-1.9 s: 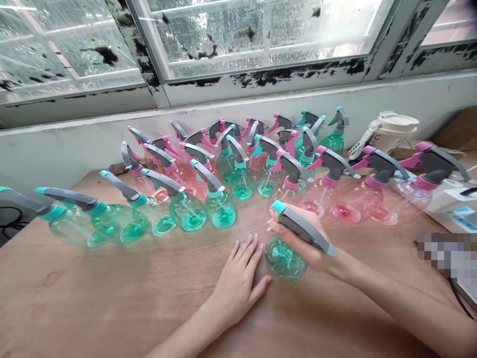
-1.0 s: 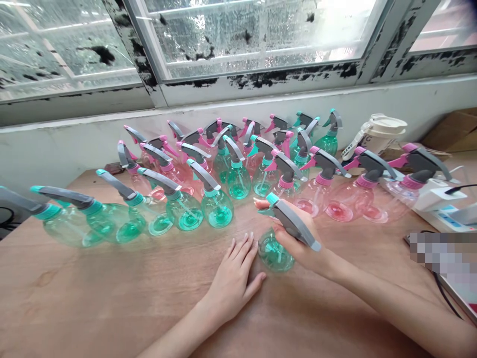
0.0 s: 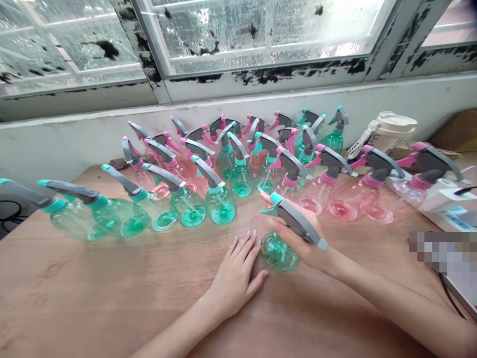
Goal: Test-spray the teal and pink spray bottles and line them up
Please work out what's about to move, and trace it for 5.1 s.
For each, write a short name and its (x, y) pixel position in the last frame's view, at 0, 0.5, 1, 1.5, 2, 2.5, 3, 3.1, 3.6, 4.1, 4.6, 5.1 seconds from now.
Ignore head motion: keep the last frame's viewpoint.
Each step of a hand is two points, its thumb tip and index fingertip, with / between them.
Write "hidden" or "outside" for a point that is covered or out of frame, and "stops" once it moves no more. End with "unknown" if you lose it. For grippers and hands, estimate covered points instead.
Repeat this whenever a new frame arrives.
right hand: (272, 224)/(270, 223) (275, 228)/(261, 217) (271, 225)/(265, 222) (271, 223)/(264, 208) (272, 223)/(274, 228) (272, 223)/(270, 222) (274, 223)/(265, 214) (274, 223)/(263, 212) (271, 223)/(272, 229) (273, 224)/(267, 219) (269, 226)/(268, 225) (269, 227)/(262, 208)

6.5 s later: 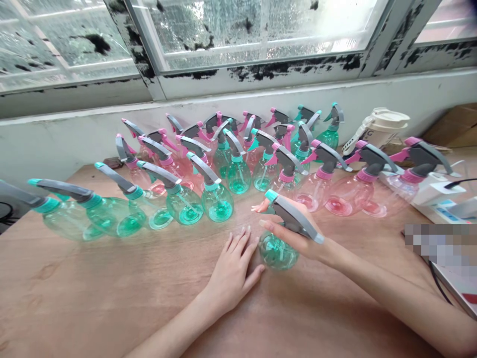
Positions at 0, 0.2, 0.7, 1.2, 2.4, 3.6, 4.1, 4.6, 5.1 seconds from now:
teal spray bottle with grey handle: (282, 243) (282, 244) (278, 242) (275, 227) (248, 194) stops
pink spray bottle with grey handle: (283, 187) (283, 187) (283, 187) (283, 187) (283, 187) (304, 263) (287, 235) stops
left hand: (261, 266)/(260, 241) (260, 266)/(259, 240) (261, 268)/(260, 242) (259, 265)/(256, 241) (249, 258)/(249, 241) (250, 257)/(249, 240) (250, 258)/(249, 241) (251, 256)/(250, 236) (251, 257)/(251, 236)
right hand: (264, 225)/(260, 214) (266, 227)/(257, 211) (263, 243)/(274, 206) (273, 243)/(281, 218) (280, 192)/(301, 173) (295, 233)/(291, 213) (277, 210)/(271, 202) (276, 208)/(272, 207) (276, 214)/(264, 189)

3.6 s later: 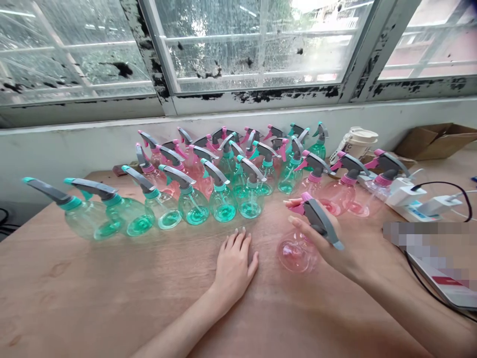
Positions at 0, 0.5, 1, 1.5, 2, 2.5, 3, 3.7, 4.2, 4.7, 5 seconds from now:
pink spray bottle with grey handle: (301, 246) (286, 225) (288, 220) (287, 221) (288, 222) (292, 228) stops
right hand: (293, 220)/(289, 206) (277, 204)/(272, 198) (277, 202)/(273, 202) (277, 207)/(266, 187) (281, 210)/(269, 205) (289, 222)/(274, 215) (286, 219)/(270, 208) (284, 210)/(284, 220) (283, 213)/(269, 205) (280, 216)/(268, 201) (278, 212)/(283, 217)

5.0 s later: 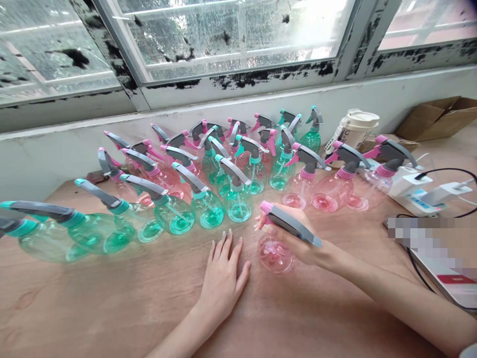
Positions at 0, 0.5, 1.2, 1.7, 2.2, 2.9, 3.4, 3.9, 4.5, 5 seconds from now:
pink spray bottle with grey handle: (279, 247) (280, 247) (280, 246) (280, 245) (281, 246) (277, 203) (270, 193) stops
pink spray bottle with grey handle: (300, 187) (300, 187) (300, 187) (300, 187) (300, 187) (300, 187) (300, 187) (300, 187) (322, 231) (332, 263)
right hand: (263, 228)/(270, 232) (265, 228)/(255, 217) (263, 230)/(262, 225) (262, 234)/(256, 216) (268, 253)/(270, 207) (270, 199)/(280, 197) (263, 191)/(273, 184) (308, 190)/(321, 179) (310, 228)/(323, 218) (301, 237)/(297, 204)

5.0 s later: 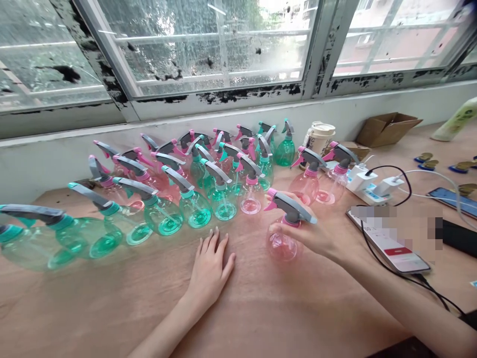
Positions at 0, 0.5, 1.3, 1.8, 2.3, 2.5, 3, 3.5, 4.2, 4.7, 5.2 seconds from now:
pink spray bottle with grey handle: (286, 233) (277, 234) (261, 213) (263, 215) (264, 215) (264, 213) (260, 213) (258, 212) stops
left hand: (230, 253)/(228, 237) (236, 256)/(237, 244) (244, 254)/(247, 240) stops
right hand: (270, 221)/(268, 197) (264, 216)/(259, 202) (250, 214)/(246, 200) (251, 210)/(250, 203) (252, 209)/(256, 208) (258, 205)/(266, 213) (257, 210)/(255, 206) (256, 209)/(260, 210) stops

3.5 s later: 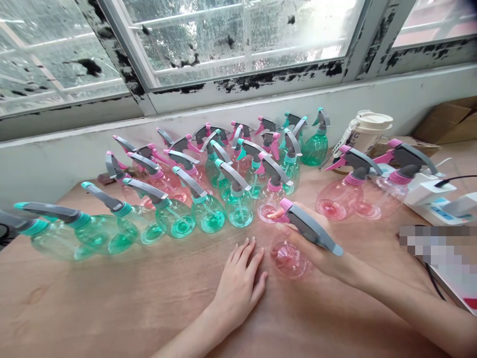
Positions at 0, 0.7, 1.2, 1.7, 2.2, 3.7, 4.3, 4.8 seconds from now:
right hand: (282, 228)/(287, 229) (284, 228)/(288, 233) (281, 229)/(287, 232) (280, 228)/(284, 232) (282, 230)/(283, 233) (283, 230)/(277, 216) (276, 229)/(295, 236) (282, 233)/(281, 232)

